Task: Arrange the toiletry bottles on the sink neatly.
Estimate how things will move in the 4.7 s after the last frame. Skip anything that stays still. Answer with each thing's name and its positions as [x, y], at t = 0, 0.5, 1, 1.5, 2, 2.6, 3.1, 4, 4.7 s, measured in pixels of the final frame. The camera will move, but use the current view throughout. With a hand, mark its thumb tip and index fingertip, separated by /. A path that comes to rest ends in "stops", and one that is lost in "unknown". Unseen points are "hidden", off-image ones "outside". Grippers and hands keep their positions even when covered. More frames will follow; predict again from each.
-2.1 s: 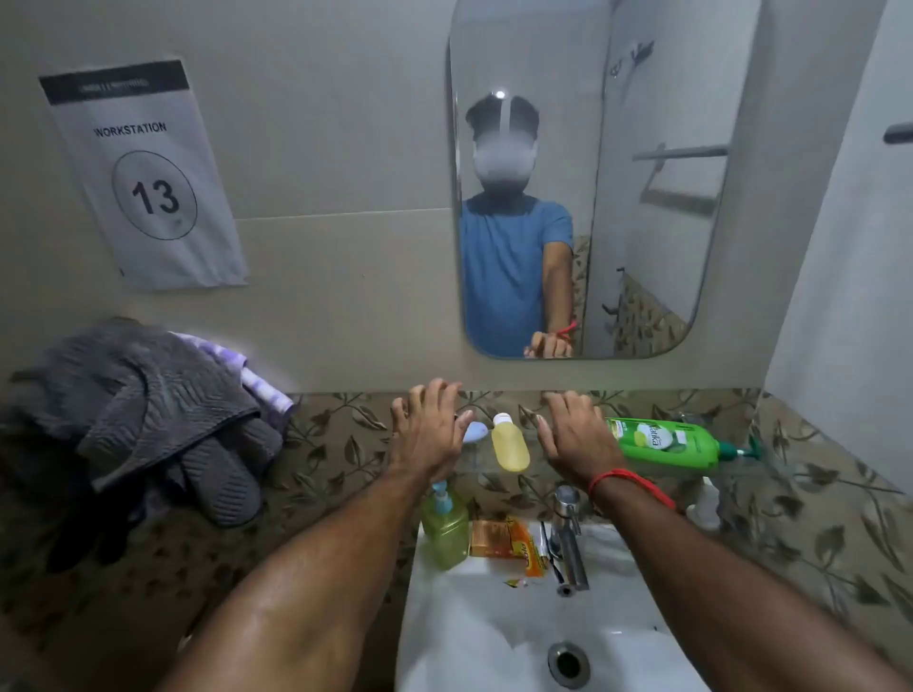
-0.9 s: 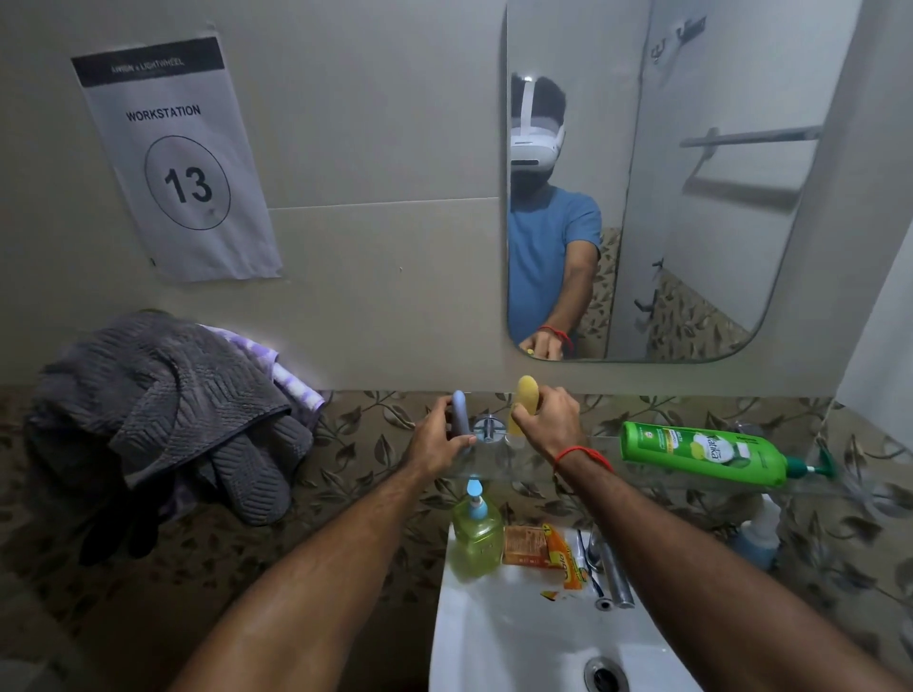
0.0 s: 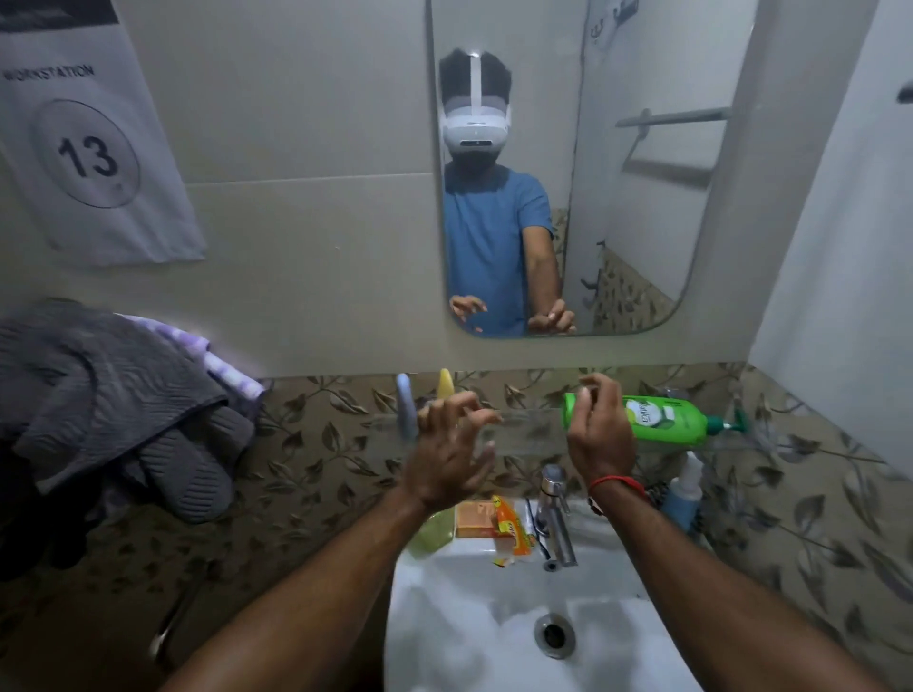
tall green pump bottle: [656, 419] [654, 418] [587, 373] [491, 349] [488, 364] [486, 372] stops
yellow-green soap dispenser with blue pump: [432, 532] [432, 532] [432, 532] [432, 532] [432, 532] [432, 532] [416, 504] [554, 395] [548, 397]
left hand: [493, 444]/[494, 413] [632, 441]/[614, 386] [571, 415]/[546, 369] [475, 420]/[457, 371] [451, 474]/[453, 473] [402, 546]/[388, 514] [371, 550]/[372, 519] [470, 480]/[475, 476] [524, 493]/[534, 489]
right hand: [587, 392]/[585, 382] [685, 430]/[672, 423] [581, 397]/[585, 418] [473, 379]/[497, 377] [467, 387]/[497, 371] [432, 518]/[458, 485] [412, 516]/[438, 492] [538, 390]/[573, 361] [703, 512]/[718, 502]

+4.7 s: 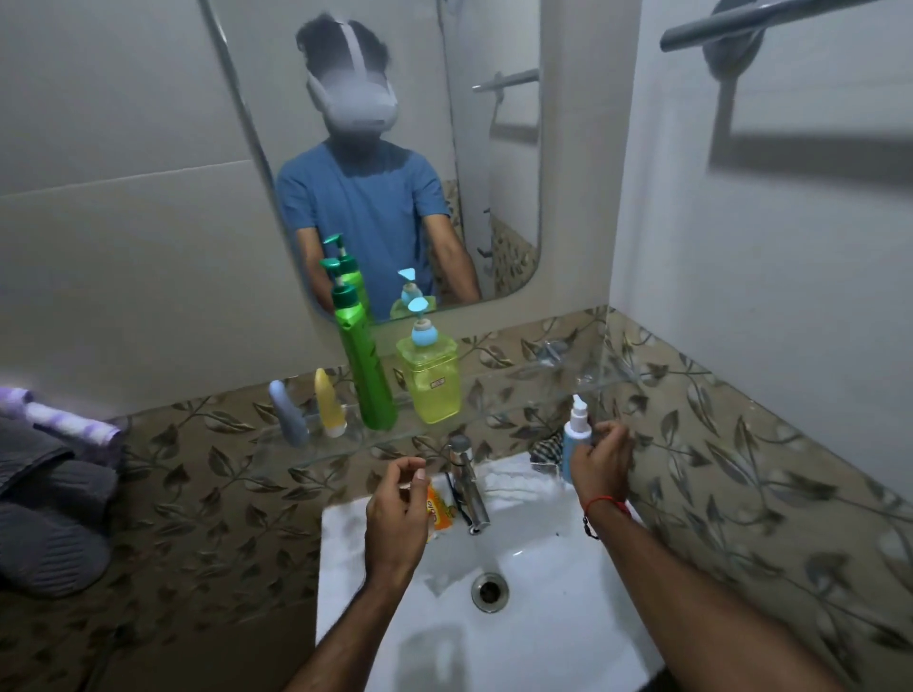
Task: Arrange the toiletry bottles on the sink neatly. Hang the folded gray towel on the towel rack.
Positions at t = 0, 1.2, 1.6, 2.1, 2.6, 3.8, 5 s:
blue bottle with white pump: [575, 444] [492, 346] [474, 348] [470, 346] hidden hidden hidden
gray ribbed towel: [50, 502] [50, 502] [50, 502] [50, 502] [50, 502] outside outside
left hand: [418, 473]/[426, 467] [404, 508]/[414, 501] [382, 521]/[388, 515] [355, 535]/[365, 527] [217, 576]/[226, 561] outside outside
right hand: [586, 449]/[598, 436] [488, 338]/[509, 322] [466, 348]/[485, 315] [488, 347]/[505, 314] [302, 472]/[292, 445] outside outside

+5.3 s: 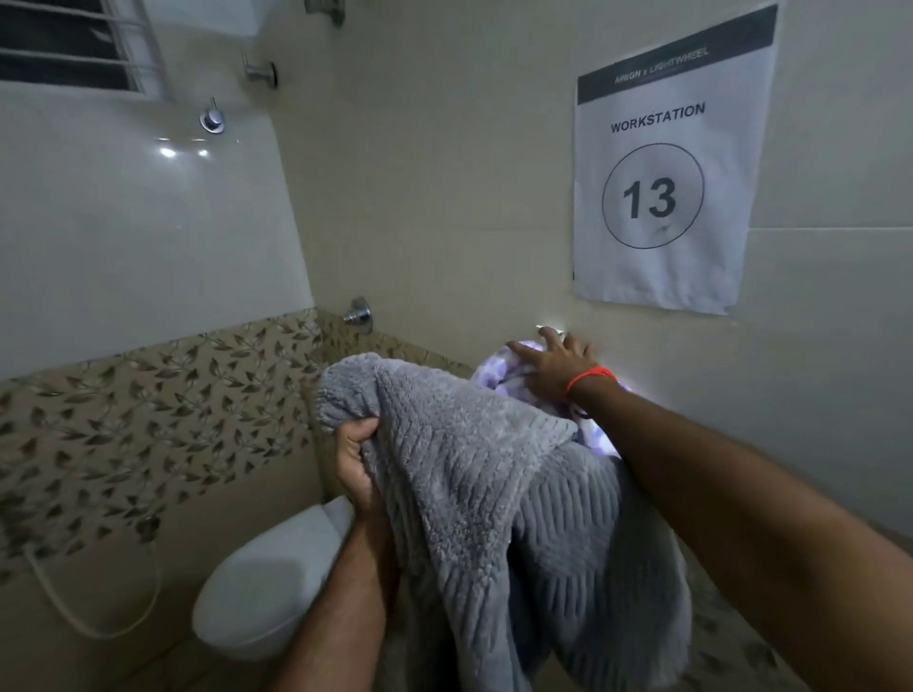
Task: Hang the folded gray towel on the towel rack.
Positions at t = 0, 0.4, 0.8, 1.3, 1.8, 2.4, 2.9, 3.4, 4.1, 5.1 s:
gray ribbed towel: [492, 507] [538, 580] outside outside outside outside outside [652, 633] outside outside
left hand: [381, 393]/[397, 414] [426, 453]/[447, 442] [525, 475]/[582, 531] [515, 647]/[524, 633] [473, 626]/[533, 665] [568, 636]/[542, 493] [398, 603]/[432, 565] [352, 401]/[403, 390] outside [433, 638]/[467, 654]
right hand: [522, 383]/[511, 344] [543, 383]/[533, 369] [672, 580]/[644, 503] [780, 679]/outside [717, 640]/[715, 684] [698, 558]/[732, 607] [869, 443]/[885, 512] outside/[909, 328] [804, 630]/[700, 627] outside/[756, 678]

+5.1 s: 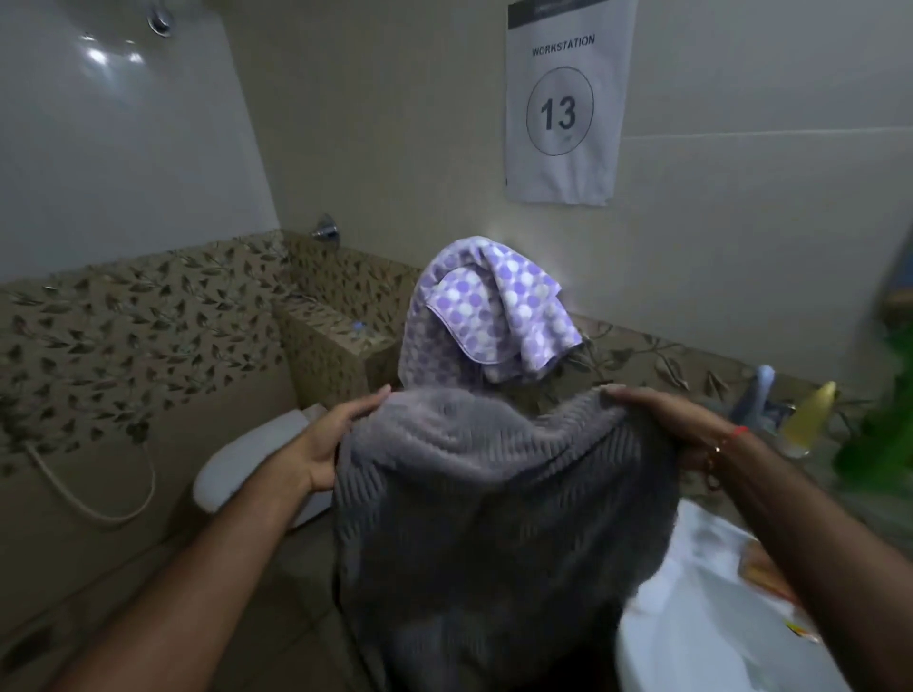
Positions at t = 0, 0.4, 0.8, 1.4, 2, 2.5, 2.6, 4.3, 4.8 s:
gray ribbed towel: [499, 528] [501, 506] [506, 492] [500, 502] [484, 477] [482, 462] [485, 460] [600, 356] hidden
left hand: [395, 392]/[418, 412] [358, 380]/[358, 361] [261, 371]/[250, 347] [312, 361]/[310, 349] [226, 370]/[217, 368] [232, 369]/[239, 361] [237, 391]/[238, 382] unknown
right hand: [598, 398]/[587, 411] [630, 354]/[622, 365] [693, 315]/[699, 289] [670, 294]/[689, 273] [693, 303]/[701, 274] [710, 311]/[720, 304] [710, 304]/[721, 300] [887, 226]/[893, 213] unknown

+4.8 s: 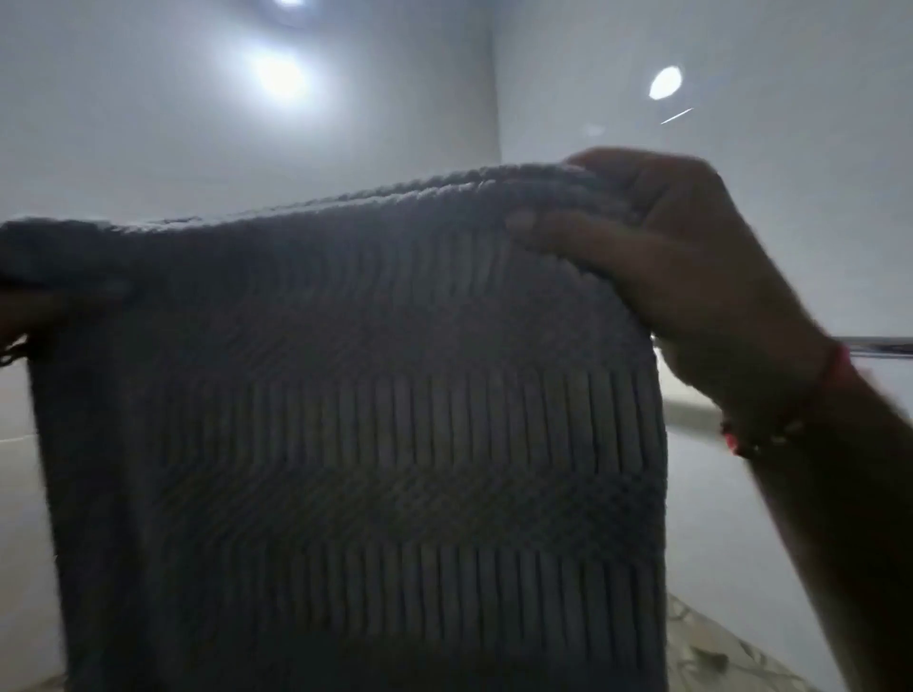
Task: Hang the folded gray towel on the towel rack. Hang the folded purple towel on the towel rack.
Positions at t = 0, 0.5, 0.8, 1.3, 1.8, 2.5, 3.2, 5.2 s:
gray ribbed towel: [364, 442] [617, 393] [661, 432] [633, 469] [634, 506] [541, 472] hidden hidden
right hand: [523, 226]/[514, 216] [748, 107]/[721, 87] [752, 244]/[742, 245] [627, 308]/[676, 291] [604, 324]/[667, 306] [325, 474]/[321, 431] outside outside

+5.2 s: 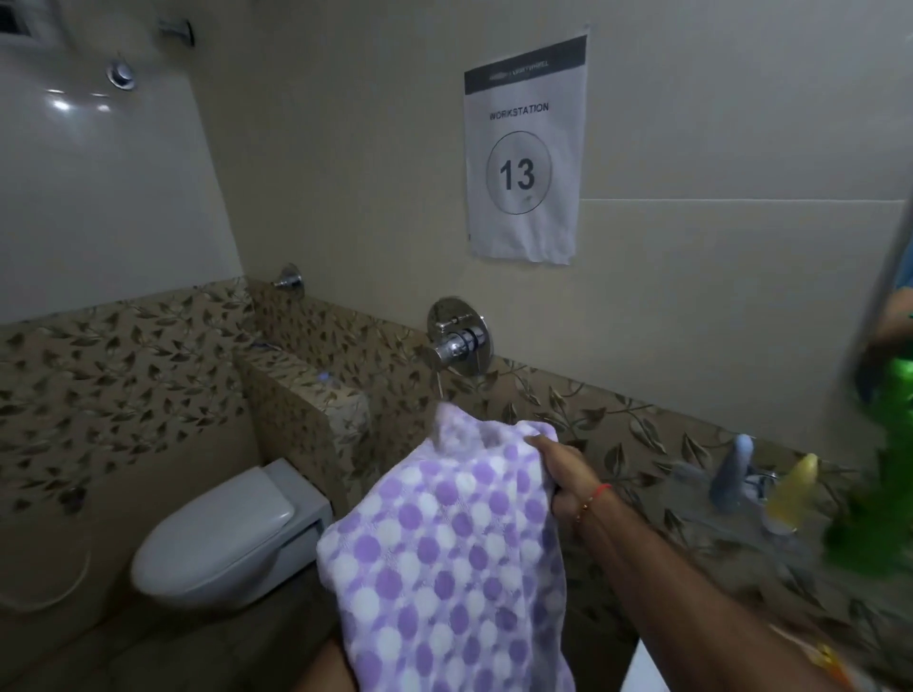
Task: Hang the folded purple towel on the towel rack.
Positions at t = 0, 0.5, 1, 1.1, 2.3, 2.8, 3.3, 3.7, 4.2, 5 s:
purple and white dotted towel: [449, 556] [413, 578] [462, 551] [490, 559] [423, 534] [446, 547] [473, 524] [462, 505] [475, 465] [506, 531]
right hand: [522, 439]/[514, 437] [438, 471]/[445, 498] [536, 405]/[515, 420] [535, 401]/[518, 418] [500, 480]/[489, 466] [482, 445]/[471, 445] [481, 512]/[476, 481] [583, 481]/[565, 486] [642, 332]/[659, 354] [506, 405]/[502, 402]

